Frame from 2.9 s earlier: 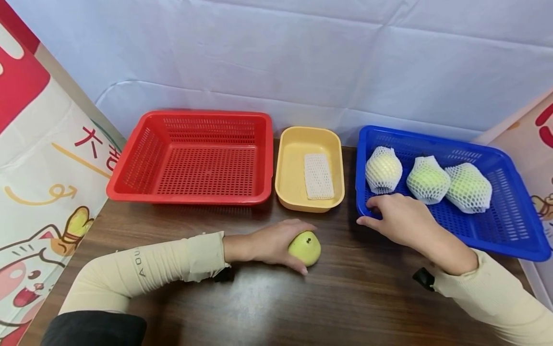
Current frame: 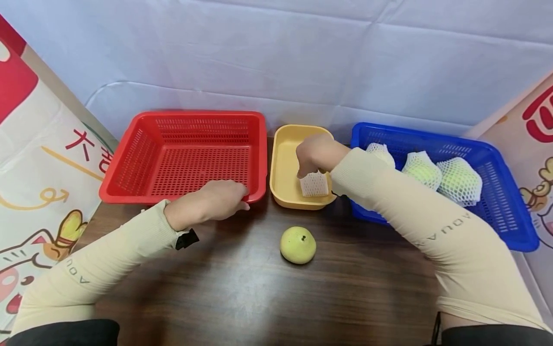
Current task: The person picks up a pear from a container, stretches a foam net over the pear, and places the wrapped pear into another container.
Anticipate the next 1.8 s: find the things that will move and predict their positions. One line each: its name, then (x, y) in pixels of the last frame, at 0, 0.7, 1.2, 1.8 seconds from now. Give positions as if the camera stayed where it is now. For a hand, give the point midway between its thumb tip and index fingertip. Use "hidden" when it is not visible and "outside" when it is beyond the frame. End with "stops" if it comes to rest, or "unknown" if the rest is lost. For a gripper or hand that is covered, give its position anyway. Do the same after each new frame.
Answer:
white foam net sleeve: (314, 179) (308, 189) (311, 184) (313, 179)
right hand: (313, 175) (307, 187) (315, 181) (318, 168)

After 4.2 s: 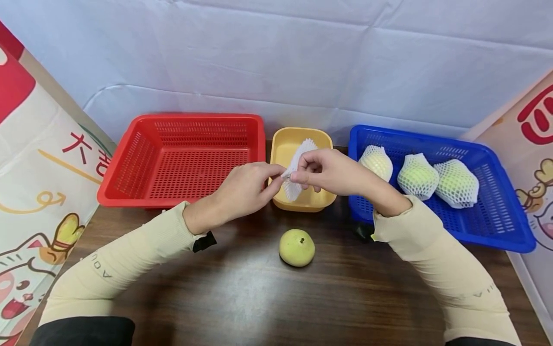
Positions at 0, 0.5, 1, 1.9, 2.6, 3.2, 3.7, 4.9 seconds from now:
white foam net sleeve: (297, 167) (294, 165) (289, 177) (295, 175) (305, 187) (303, 224) (298, 242) (300, 238)
left hand: (292, 178) (290, 176) (278, 179) (271, 183) (278, 202) (283, 237) (282, 244) (288, 242)
right hand: (304, 181) (307, 186) (311, 183) (319, 194) (326, 209) (328, 235) (325, 245) (322, 246)

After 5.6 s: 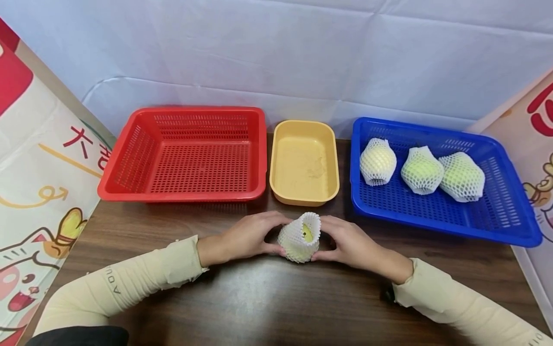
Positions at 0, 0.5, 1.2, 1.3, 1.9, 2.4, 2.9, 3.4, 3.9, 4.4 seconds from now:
yellow-green pear: (299, 241) (298, 242) (297, 242) (297, 242) (300, 239) (304, 228) (306, 228) (311, 225) (320, 219) (334, 205)
white foam net sleeve: (300, 238) (299, 241) (298, 241) (298, 241) (300, 239) (304, 226) (306, 226) (311, 223) (320, 217) (334, 202)
left hand: (297, 238) (296, 242) (298, 240) (298, 240) (300, 238) (303, 227) (305, 227) (304, 223) (280, 201) (261, 193)
right hand: (315, 242) (315, 243) (310, 240) (309, 240) (309, 239) (311, 225) (312, 224) (318, 221) (328, 214) (341, 198)

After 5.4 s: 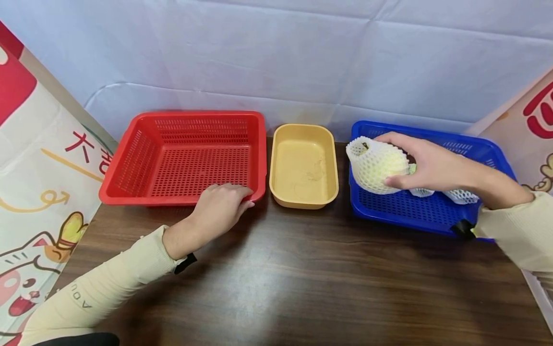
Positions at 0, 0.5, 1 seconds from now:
yellow-green pear: (382, 168) (399, 174) (395, 193)
white foam net sleeve: (379, 166) (397, 174) (394, 193)
right hand: (381, 165) (396, 171) (394, 191)

